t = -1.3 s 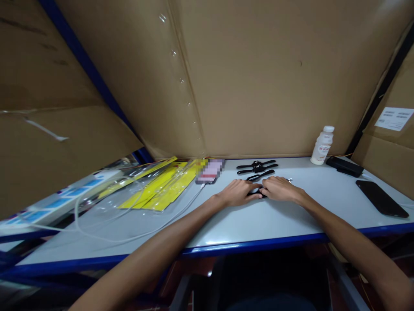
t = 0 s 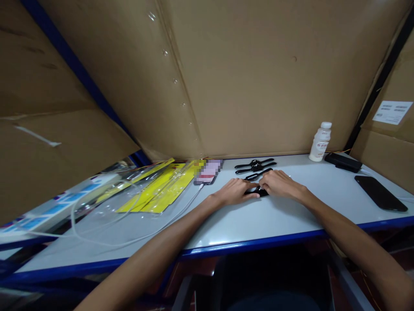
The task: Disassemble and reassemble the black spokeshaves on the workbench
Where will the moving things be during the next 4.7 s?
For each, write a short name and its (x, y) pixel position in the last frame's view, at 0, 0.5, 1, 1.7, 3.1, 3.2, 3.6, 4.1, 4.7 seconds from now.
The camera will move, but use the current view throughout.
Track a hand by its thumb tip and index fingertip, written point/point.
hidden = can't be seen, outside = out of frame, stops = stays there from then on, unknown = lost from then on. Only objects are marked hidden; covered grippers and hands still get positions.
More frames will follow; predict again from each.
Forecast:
right hand: (266, 185)/(265, 192) (267, 186)/(261, 193) (268, 186)/(263, 193) (271, 184)/(262, 188) (269, 185)/(258, 193) (268, 186)/(259, 194) (261, 188)/(259, 187) (263, 187)/(258, 185) (261, 187)/(262, 187)

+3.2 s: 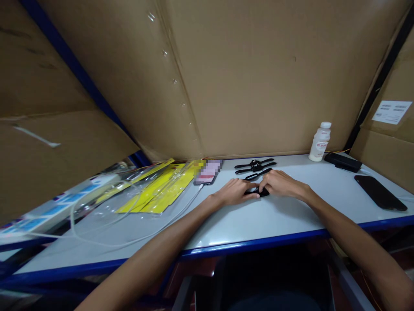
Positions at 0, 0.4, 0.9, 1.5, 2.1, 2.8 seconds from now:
right hand: (268, 185)/(259, 193) (261, 188)/(259, 187) (263, 187)/(258, 185) (261, 187)/(262, 187) (262, 188)/(259, 185) (260, 180)/(262, 180)

